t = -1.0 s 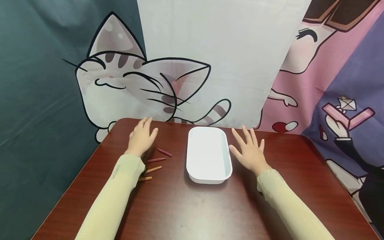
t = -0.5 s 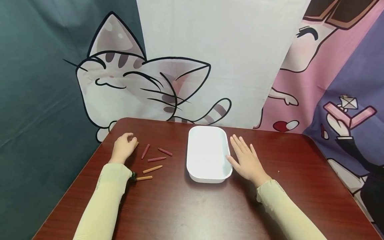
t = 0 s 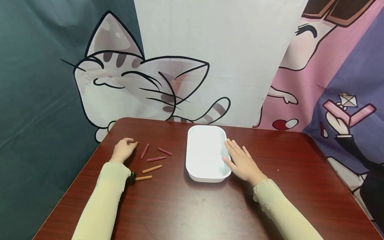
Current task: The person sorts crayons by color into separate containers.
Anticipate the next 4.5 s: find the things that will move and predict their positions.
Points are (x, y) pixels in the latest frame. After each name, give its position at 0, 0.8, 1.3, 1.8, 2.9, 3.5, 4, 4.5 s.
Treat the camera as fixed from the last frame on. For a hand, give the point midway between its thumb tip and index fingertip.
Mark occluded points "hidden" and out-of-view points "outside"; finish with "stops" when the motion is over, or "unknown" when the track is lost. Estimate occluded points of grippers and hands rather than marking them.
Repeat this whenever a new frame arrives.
orange crayon: (136, 145) (136, 145) (137, 142) (151, 142) (199, 148) (211, 151) (219, 155) (219, 155)
left hand: (132, 142) (133, 147) (136, 143) (151, 138) (201, 146) (210, 148) (213, 145) (195, 142)

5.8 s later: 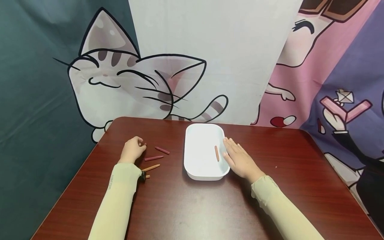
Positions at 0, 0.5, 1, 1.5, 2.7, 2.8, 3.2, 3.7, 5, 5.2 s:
dark red crayon: (145, 145) (144, 146) (145, 146) (146, 143) (177, 142) (180, 141) (190, 140) (203, 142) (215, 154) (215, 154)
left hand: (142, 144) (142, 149) (142, 150) (145, 143) (180, 138) (182, 137) (191, 137) (205, 139) (212, 142) (213, 138)

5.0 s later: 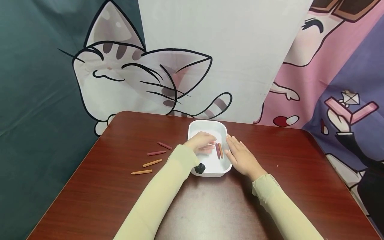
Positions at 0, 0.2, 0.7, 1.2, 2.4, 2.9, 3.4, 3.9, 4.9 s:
dark red crayon: (164, 145) (164, 145) (164, 145) (164, 145) (169, 147) (169, 145) (171, 136) (173, 134) (206, 136)
left hand: (215, 140) (217, 136) (197, 128) (174, 137) (166, 146) (166, 145) (170, 137) (173, 132) (207, 133)

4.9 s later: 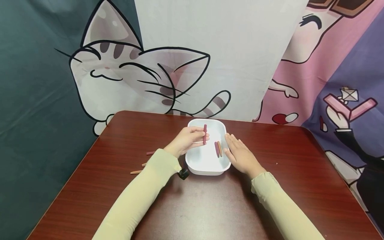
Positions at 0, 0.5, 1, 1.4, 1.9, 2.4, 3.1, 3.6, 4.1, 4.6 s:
dark red crayon: (205, 135) (211, 135) (210, 143) (213, 148) stops
left hand: (205, 132) (212, 135) (212, 144) (209, 146) (214, 140) (208, 129) (173, 141) (158, 145) (156, 152) (155, 153)

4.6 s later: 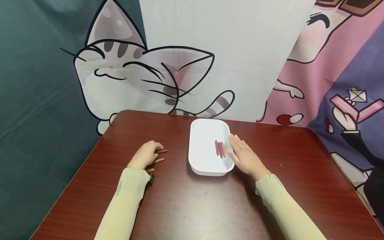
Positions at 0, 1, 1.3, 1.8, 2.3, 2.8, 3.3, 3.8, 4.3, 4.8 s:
dark red crayon: (161, 151) (166, 140) (170, 140) (178, 143) (192, 139) (209, 138) (213, 142) (211, 146) stops
left hand: (158, 153) (164, 142) (170, 141) (178, 143) (193, 138) (210, 137) (213, 142) (216, 139) (206, 135) (177, 144)

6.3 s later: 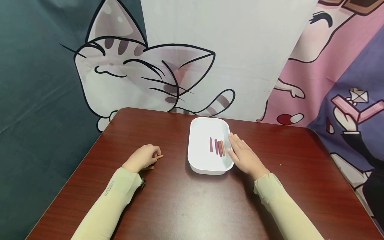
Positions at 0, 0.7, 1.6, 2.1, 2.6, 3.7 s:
orange crayon: (158, 157) (165, 150) (180, 144) (196, 144) (207, 139) hidden
left hand: (157, 158) (165, 152) (182, 141) (198, 141) (209, 136) (210, 132)

